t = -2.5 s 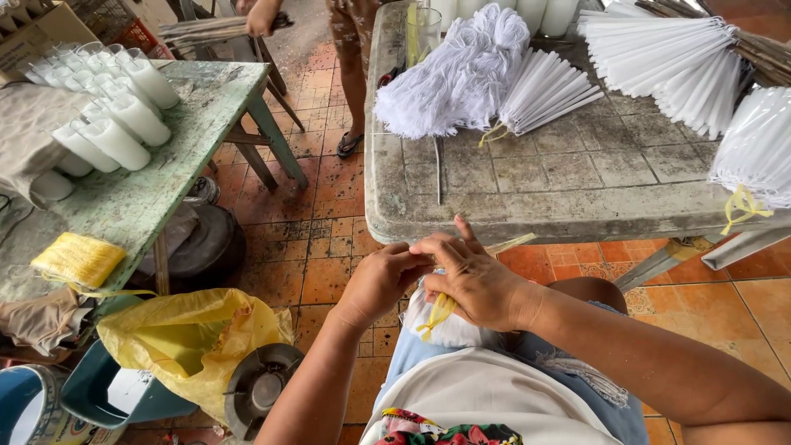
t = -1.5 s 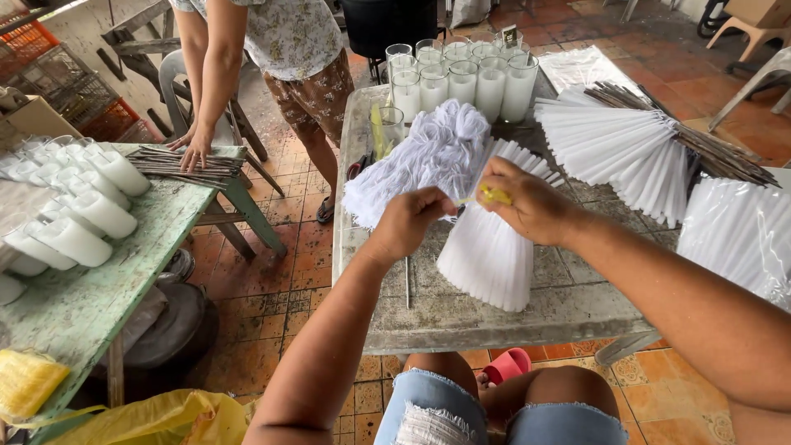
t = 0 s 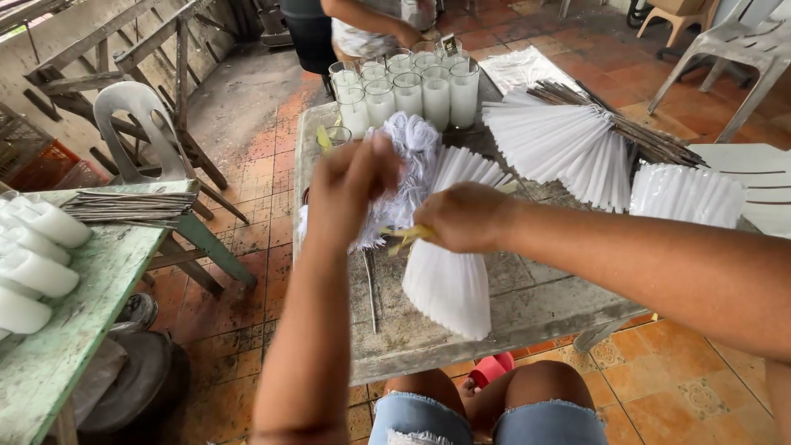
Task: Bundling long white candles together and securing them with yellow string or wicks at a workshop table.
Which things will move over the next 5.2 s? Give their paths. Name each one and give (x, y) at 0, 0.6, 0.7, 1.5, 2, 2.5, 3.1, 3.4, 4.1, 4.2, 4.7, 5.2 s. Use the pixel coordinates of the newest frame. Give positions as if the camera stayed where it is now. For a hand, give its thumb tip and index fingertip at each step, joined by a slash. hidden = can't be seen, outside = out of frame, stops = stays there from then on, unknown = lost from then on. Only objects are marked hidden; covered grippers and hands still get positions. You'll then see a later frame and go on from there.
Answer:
bagged bundle of white candles: (450, 282) (442, 284) (435, 283) (459, 268) (465, 278) (450, 279) (452, 288) (442, 299) (434, 296) stops
yellow tying string: (391, 231) (411, 209) (396, 236) (431, 228) (470, 216) (509, 205) (479, 182) (476, 193) (383, 190) (374, 173) (412, 236) (381, 264)
left hand: (381, 137)/(401, 182) (413, 193)/(423, 206) (387, 210)/(396, 228) (404, 233)/(424, 251) (486, 239)/(453, 231) (484, 224)/(471, 215) (461, 270)/(446, 236) (478, 280)/(467, 270) (323, 207)/(351, 185) (309, 209)/(330, 192) (409, 252)/(398, 210) (342, 282)/(350, 277)
right hand: (421, 238)/(434, 231) (413, 239)/(421, 238) (414, 235)/(420, 229) (443, 208)/(464, 220) (430, 209)/(460, 209) (448, 256)/(439, 217) (452, 271)/(457, 186) (448, 310)/(463, 281) (412, 261)/(401, 264) (413, 255)/(399, 261) (411, 250)/(401, 263) (420, 240)/(410, 257)

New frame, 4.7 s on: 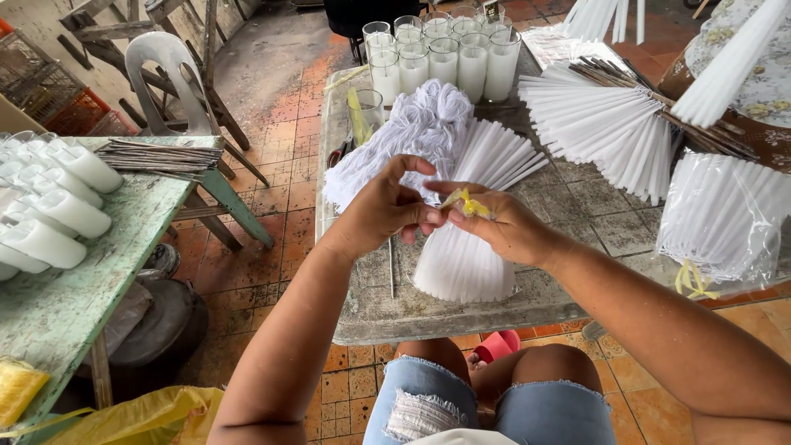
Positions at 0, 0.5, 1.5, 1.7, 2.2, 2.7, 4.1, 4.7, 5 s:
bagged bundle of white candles: (462, 265) (464, 263) (459, 272) (459, 272) (455, 279) (455, 281) (480, 289) (483, 273) (480, 246)
yellow tying string: (447, 201) (410, 229) (439, 215) (434, 219) (427, 224) (427, 226) (527, 198) (542, 212) (551, 220)
left hand: (444, 218)/(435, 174) (371, 243)/(378, 240) (434, 203)/(436, 199) (438, 204)/(443, 200) (429, 219)/(428, 212) (413, 227)/(413, 227) (499, 180)/(494, 184) (430, 198)/(434, 234) (526, 275)/(503, 281)
right hand: (446, 216)/(434, 228) (456, 207)/(442, 223) (454, 229)/(442, 236) (452, 230)/(446, 236) (451, 232)/(448, 228) (452, 245)/(443, 238) (444, 263)/(455, 254) (449, 228)/(457, 220) (448, 213)/(463, 209)

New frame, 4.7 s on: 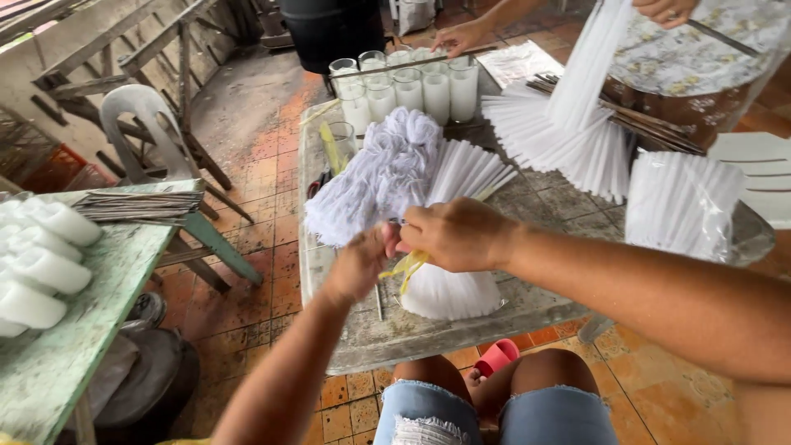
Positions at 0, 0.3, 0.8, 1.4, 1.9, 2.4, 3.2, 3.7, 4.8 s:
bagged bundle of white candles: (450, 289) (447, 263) (457, 282) (464, 286) (451, 275) (461, 282) (461, 277) (452, 278) (449, 280)
yellow tying string: (495, 225) (502, 233) (517, 248) (482, 185) hidden hidden (458, 224) (447, 223) (445, 227)
left hand: (393, 222)/(401, 257) (485, 287)/(467, 295) (471, 252)/(489, 227) (507, 227)/(520, 234) (413, 226)/(426, 241) (460, 249)/(455, 247) (448, 214)/(448, 214) (436, 238)/(447, 233) (438, 232)/(444, 229)
right hand: (413, 250)/(420, 241) (412, 235)/(427, 229) (434, 249)/(440, 237) (425, 261)/(442, 258) (421, 213)/(435, 206) (421, 203)/(440, 202) (472, 244)/(476, 243) (454, 250)/(455, 246) (450, 235)/(458, 219)

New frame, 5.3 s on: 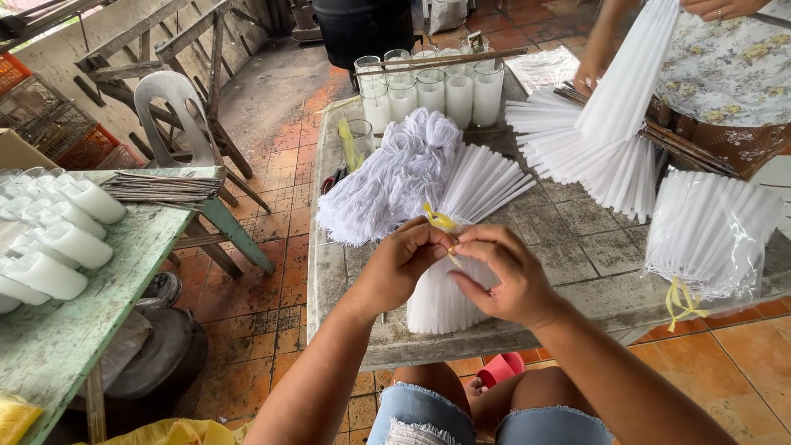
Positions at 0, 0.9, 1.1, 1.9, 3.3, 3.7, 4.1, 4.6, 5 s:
bagged bundle of white candles: (445, 297) (450, 283) (448, 293) (445, 290) (450, 284) (452, 288) (453, 287) (444, 276) (469, 276)
yellow tying string: (450, 252) (441, 228) (441, 238) (445, 244) (457, 241) (458, 247) (444, 249) (458, 250) (461, 200)
left hand: (448, 245)/(453, 249) (413, 224)/(412, 227) (440, 264)/(432, 271) (449, 267)/(453, 270) (413, 236)/(412, 241) (439, 262)/(446, 257) (449, 276)/(461, 276) (454, 314)/(410, 240) (469, 274)/(430, 243)
right hand: (456, 263)/(458, 251) (466, 241)/(463, 251) (466, 247)/(464, 253) (456, 255)/(500, 221) (486, 239)/(488, 242) (467, 263)/(472, 261) (451, 268)/(447, 252) (449, 244)/(441, 235) (451, 204)/(453, 201)

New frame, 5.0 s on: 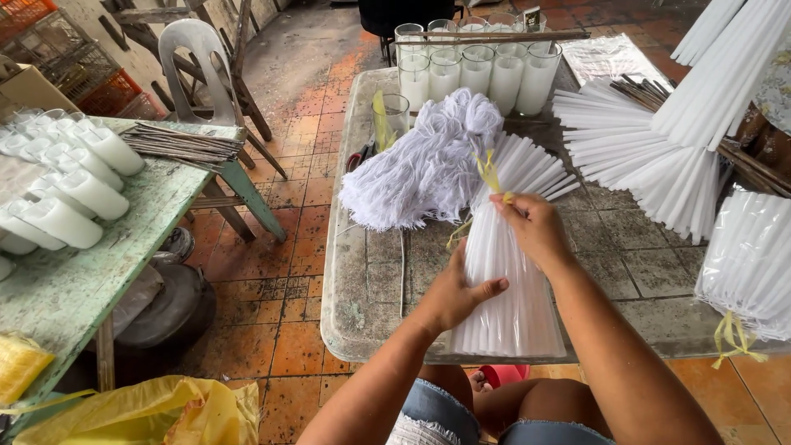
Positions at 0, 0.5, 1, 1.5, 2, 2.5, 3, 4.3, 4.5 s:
bagged bundle of white candles: (504, 282) (497, 299) (495, 282) (495, 300) (496, 308) stops
yellow tying string: (504, 198) (513, 220) (506, 219) (513, 218) (520, 230) (519, 226) (518, 225) (516, 233) (516, 233)
red and black scissors: (361, 156) (364, 146) (369, 145) (293, 144) (450, 216) (485, 218) (489, 216) (425, 218) (355, 276)
left hand: (509, 282)/(464, 240) (362, 162)/(358, 162) (360, 155)/(356, 154) (311, 147)/(291, 129) (421, 215)/(433, 203) (461, 217)/(472, 199) (466, 213)/(474, 206) (409, 248)/(415, 210) (345, 300)/(343, 268)
right hand: (493, 200)/(494, 197) (502, 217)/(503, 215) (499, 215)/(500, 211) (512, 212)/(516, 209) (526, 215)/(530, 210) (526, 215)/(532, 209) (524, 214)/(529, 209) (565, 203)/(572, 200) (561, 206)/(567, 206)

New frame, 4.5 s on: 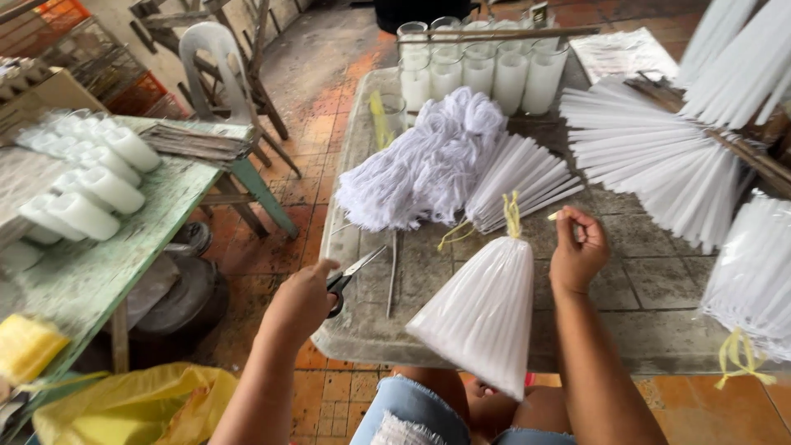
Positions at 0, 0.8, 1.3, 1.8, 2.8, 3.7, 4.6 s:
bagged bundle of white candles: (482, 314) (482, 314) (482, 314) (482, 314) (511, 270) (573, 327) (457, 357)
yellow tying string: (514, 236) (514, 236) (514, 236) (514, 236) (512, 201) (684, 273) (522, 261)
red and black scissors: (346, 277) (383, 287) stops
left hand: (334, 300)/(334, 268) (531, 268)/(526, 252) (391, 74)/(392, 87) (412, 87)/(395, 79) (500, 328)/(470, 236) (505, 402)/(520, 365) (363, 358)/(378, 301)
right hand: (562, 211)/(567, 211) (537, 266)/(544, 258) (549, 284)/(562, 263) (556, 276)/(560, 263) (500, 340)/(552, 249) (597, 356)/(583, 318) (474, 396)/(488, 339)

